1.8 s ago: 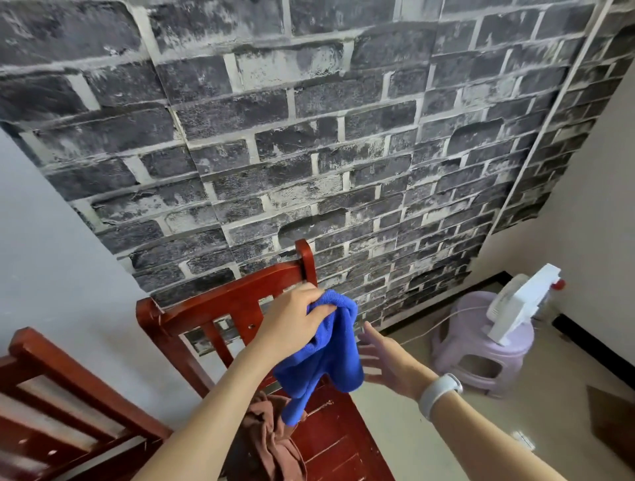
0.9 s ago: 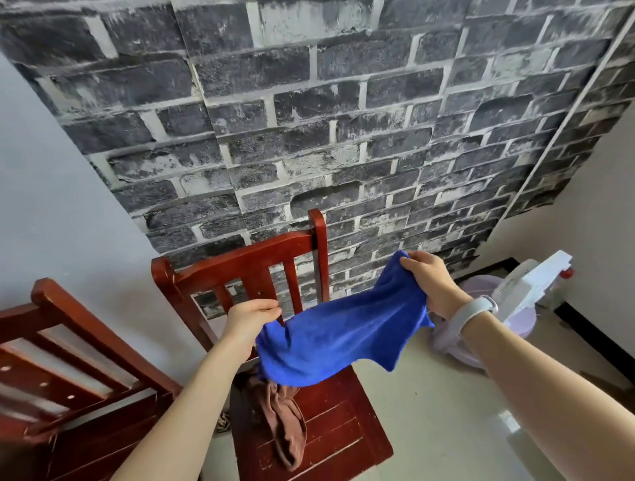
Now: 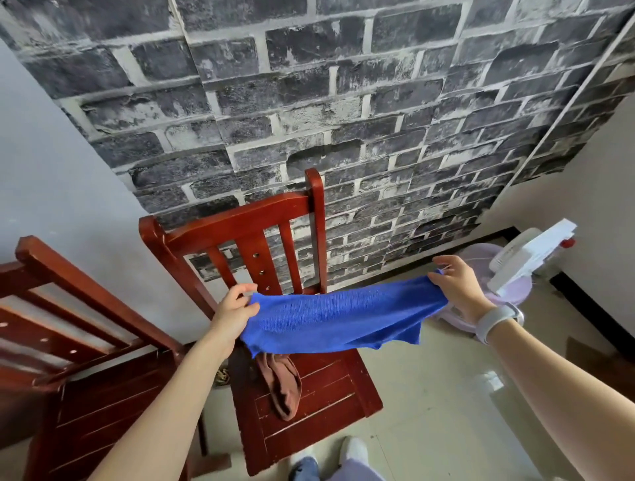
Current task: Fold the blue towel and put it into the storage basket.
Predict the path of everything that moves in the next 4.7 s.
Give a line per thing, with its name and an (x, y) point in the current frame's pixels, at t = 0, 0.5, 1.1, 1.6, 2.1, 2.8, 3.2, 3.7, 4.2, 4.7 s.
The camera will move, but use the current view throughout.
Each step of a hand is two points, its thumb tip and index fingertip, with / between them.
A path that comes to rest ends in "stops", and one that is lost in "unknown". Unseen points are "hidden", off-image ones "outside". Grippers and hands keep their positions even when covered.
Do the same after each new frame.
blue towel: (339, 319) (278, 343) (38, 446) (13, 439) (113, 452) (122, 450) (104, 456) (113, 463) (112, 465) (85, 472)
left hand: (257, 306)/(261, 290) (176, 372)/(172, 352) outside outside outside (72, 422)/(68, 413) (52, 444)/(51, 451) (31, 477)/(32, 476) (45, 470)/(46, 470) outside
right hand: (430, 274)/(429, 264) (362, 304)/(356, 301) (135, 331)/(135, 330) (123, 400)/(120, 398) (183, 447)/(179, 447) (157, 372)/(149, 358) (150, 384)/(153, 384) (136, 383)/(142, 380) (135, 388)/(140, 385) (142, 385)/(142, 386)

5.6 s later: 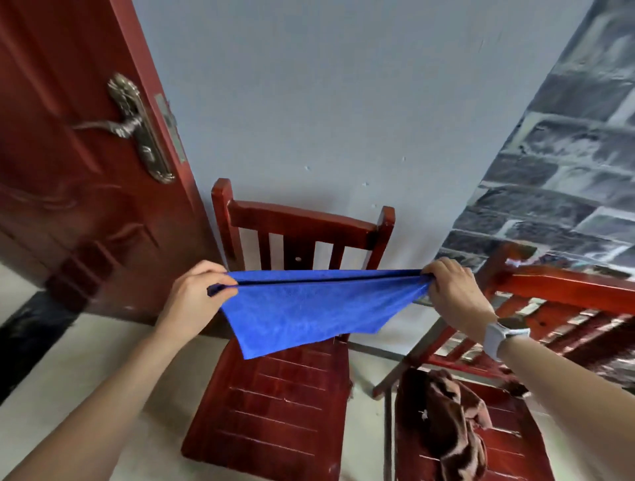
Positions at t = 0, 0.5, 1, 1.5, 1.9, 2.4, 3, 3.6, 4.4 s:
blue towel: (316, 307) (331, 304) (319, 290) (290, 307) (278, 295) (284, 411) (285, 399) (287, 396) (288, 390)
left hand: (233, 291)/(232, 286) (235, 257)/(242, 249) (215, 256)/(220, 243) (197, 272)/(196, 269) (178, 299)/(178, 301) outside/(199, 479) (222, 377)/(225, 378) (233, 362)/(232, 362) (226, 363)/(227, 363)
right hand: (435, 282)/(423, 271) (469, 255)/(455, 249) (452, 258)/(440, 252) (397, 259)/(383, 255) (377, 293)/(367, 286) (361, 448)/(357, 454) (352, 378)/(351, 377) (344, 361)/(343, 358) (346, 352)/(345, 352)

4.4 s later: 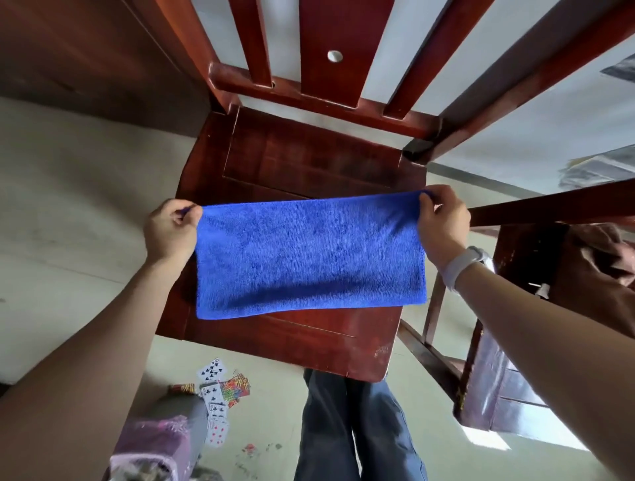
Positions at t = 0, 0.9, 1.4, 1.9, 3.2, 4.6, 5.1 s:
left hand: (195, 207)/(197, 205) (202, 280)/(201, 288) (218, 244)/(206, 219) (223, 212)/(228, 206) (295, 258)/(284, 219) (283, 250)/(268, 213) (327, 279)/(316, 248)
right hand: (426, 194)/(421, 191) (419, 291)/(417, 288) (412, 262)/(413, 235) (401, 214)/(401, 200) (328, 247)/(320, 216) (387, 220)/(392, 189) (409, 248)/(408, 256)

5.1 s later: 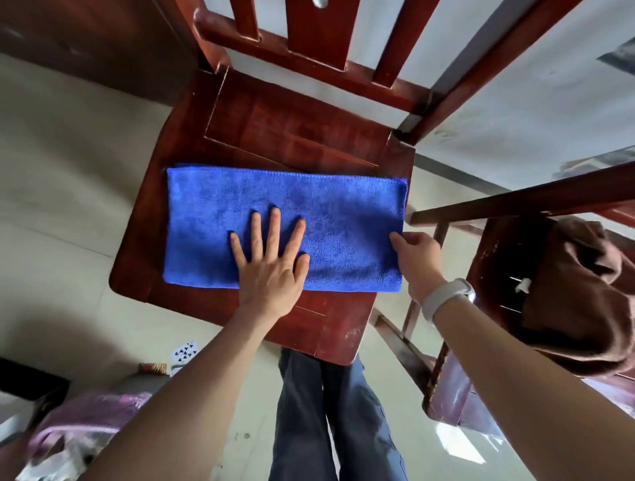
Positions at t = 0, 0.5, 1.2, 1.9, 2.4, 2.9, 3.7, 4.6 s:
blue towel: (286, 230) (258, 222) (239, 226) (235, 228) (222, 228) (217, 231) (220, 215) (254, 213)
left hand: (304, 256)/(297, 223) (235, 238)/(267, 233) (239, 266)/(232, 248) (221, 273)/(221, 261) (178, 268)/(184, 272) (163, 271)/(164, 276) (189, 236)/(176, 205) (200, 201)/(197, 192)
right hand: (393, 232)/(392, 241) (290, 208)/(278, 203) (261, 175)/(249, 161) (235, 193)/(245, 186) (177, 172)/(185, 163) (170, 167)/(175, 143) (225, 257)/(219, 227) (294, 195)/(313, 196)

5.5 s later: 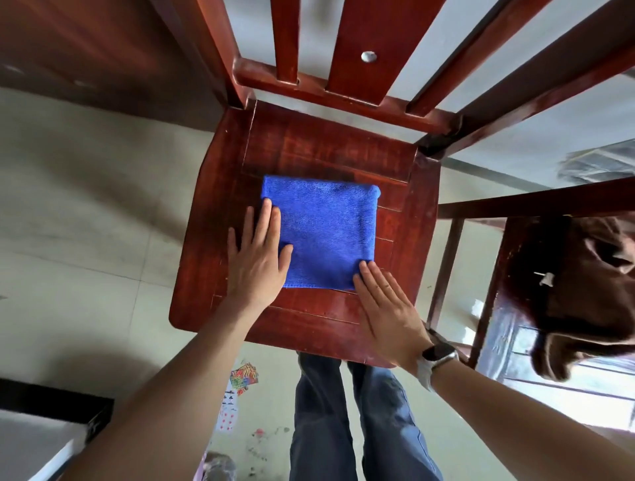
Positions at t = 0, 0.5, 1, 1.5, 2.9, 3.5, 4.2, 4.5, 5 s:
blue towel: (319, 233) (321, 235) (317, 233) (320, 232) (374, 295) outside outside outside outside
left hand: (289, 246)/(274, 211) (296, 235)/(254, 193) (332, 298)/(351, 254) (339, 289)/(353, 258) (305, 262)/(301, 254) outside outside outside outside
right hand: (361, 301)/(357, 275) (375, 188)/(372, 192) (371, 200)/(367, 183) (362, 223)/(348, 198) (433, 273)/(437, 251) outside outside outside outside

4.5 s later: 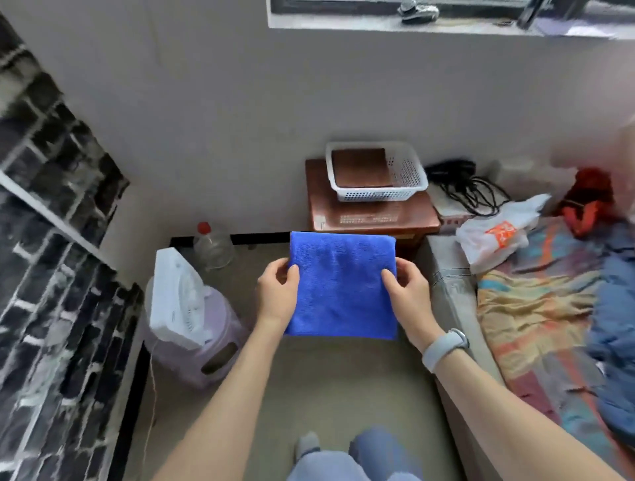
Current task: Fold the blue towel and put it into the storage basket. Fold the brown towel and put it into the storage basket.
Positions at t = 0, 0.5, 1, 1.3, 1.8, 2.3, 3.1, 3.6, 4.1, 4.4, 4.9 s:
blue towel: (342, 285) (384, 158) (373, 149) (374, 143) (374, 143) (374, 143) hidden hidden hidden hidden hidden
left hand: (293, 266)/(292, 259) (349, 155)/(348, 154) (345, 154)/(340, 156) (357, 157)/(351, 151) (358, 167)/(346, 160) (321, 137)/(314, 132) outside unknown
right hand: (383, 268)/(383, 258) (411, 154)/(410, 149) (389, 151)/(387, 149) (384, 151)/(379, 145) (367, 168)/(369, 158) (347, 130)/(341, 133) outside outside outside outside outside

